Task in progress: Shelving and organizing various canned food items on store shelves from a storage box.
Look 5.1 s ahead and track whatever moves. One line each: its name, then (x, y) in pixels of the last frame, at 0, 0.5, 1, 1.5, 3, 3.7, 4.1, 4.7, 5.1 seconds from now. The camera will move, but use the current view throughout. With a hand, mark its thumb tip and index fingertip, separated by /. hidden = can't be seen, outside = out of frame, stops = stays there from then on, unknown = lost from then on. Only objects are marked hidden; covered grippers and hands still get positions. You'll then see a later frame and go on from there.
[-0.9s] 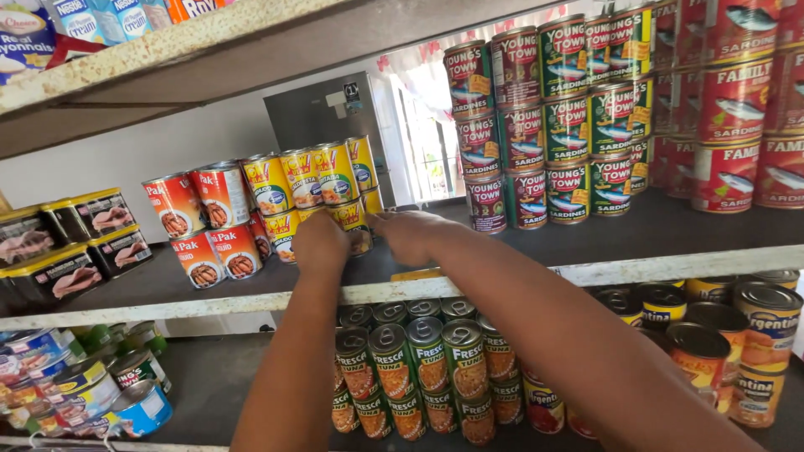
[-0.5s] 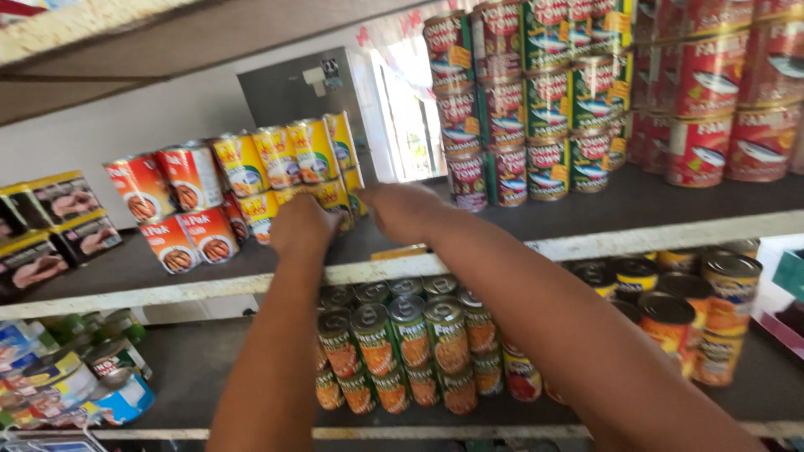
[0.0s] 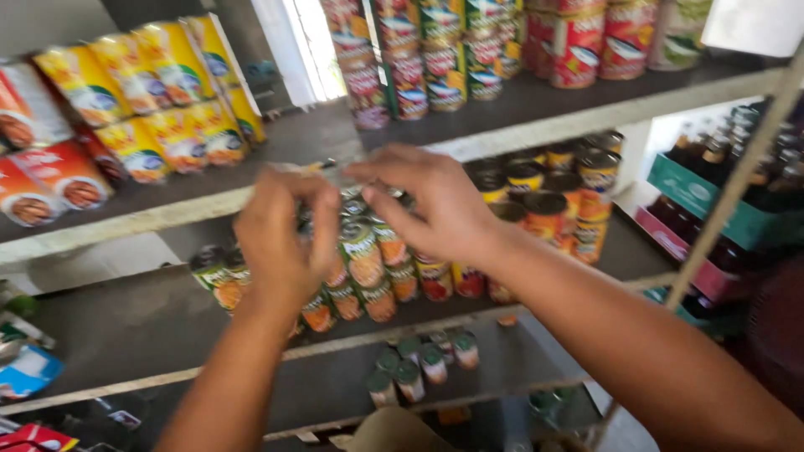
yellow-orange labeled can: (506, 320) (506, 320) (506, 320) (506, 320) (601, 436) (596, 441) (586, 422) (516, 327) (438, 124)
yellow can with blue oval logo: hidden hidden hidden hidden outside (558, 444) (563, 450) (465, 380) (370, 169)
left hand: (328, 187)/(315, 192) (533, 347)/(527, 343) (532, 362)/(525, 349) (523, 326)/(510, 302) outside/(569, 436) outside outside/(552, 427) (473, 366)/(450, 331) (397, 149)/(343, 109)
right hand: (369, 196)/(351, 170) (539, 342)/(531, 333) (555, 368)/(551, 364) (544, 363)/(545, 351) (592, 442)/(602, 424) (596, 441)/(599, 430) (592, 423)/(588, 410) (529, 353)/(518, 314) (413, 177)/(456, 87)

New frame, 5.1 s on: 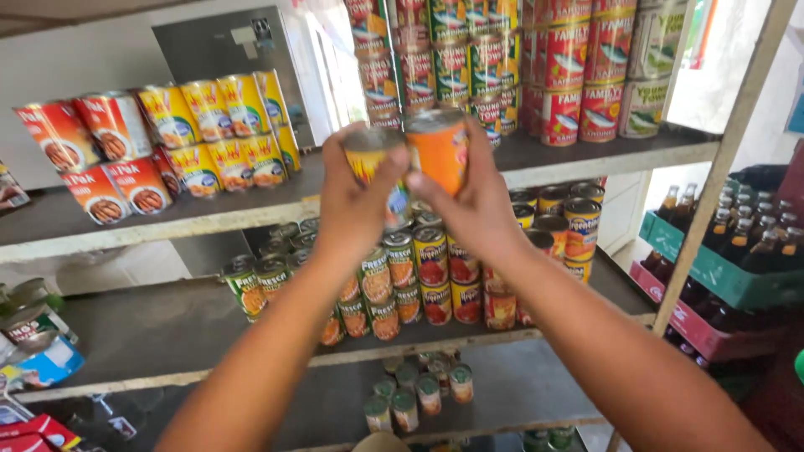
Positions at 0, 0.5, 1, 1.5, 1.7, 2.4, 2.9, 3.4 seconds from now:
yellow-orange labeled can: (438, 152) (406, 144) (418, 147) (392, 91) (353, 91) (335, 99) (220, 121) (167, 122)
yellow can with blue oval logo: (379, 173) (335, 155) (346, 159) (352, 160) (349, 164) (340, 163) (236, 177) (184, 175)
left hand: (401, 157)/(363, 128) (350, 147)/(314, 115) (360, 164)/(333, 131) (364, 171)/(340, 133) (363, 173)/(341, 133) (351, 169)/(335, 145) (252, 191)/(226, 157) (194, 183)/(140, 154)
right hand: (412, 181)/(450, 118) (401, 171)/(413, 123) (409, 176)/(421, 118) (365, 120)/(386, 71) (336, 120)/(358, 60) (320, 139)/(339, 109) (247, 190)/(243, 171) (221, 207)/(215, 193)

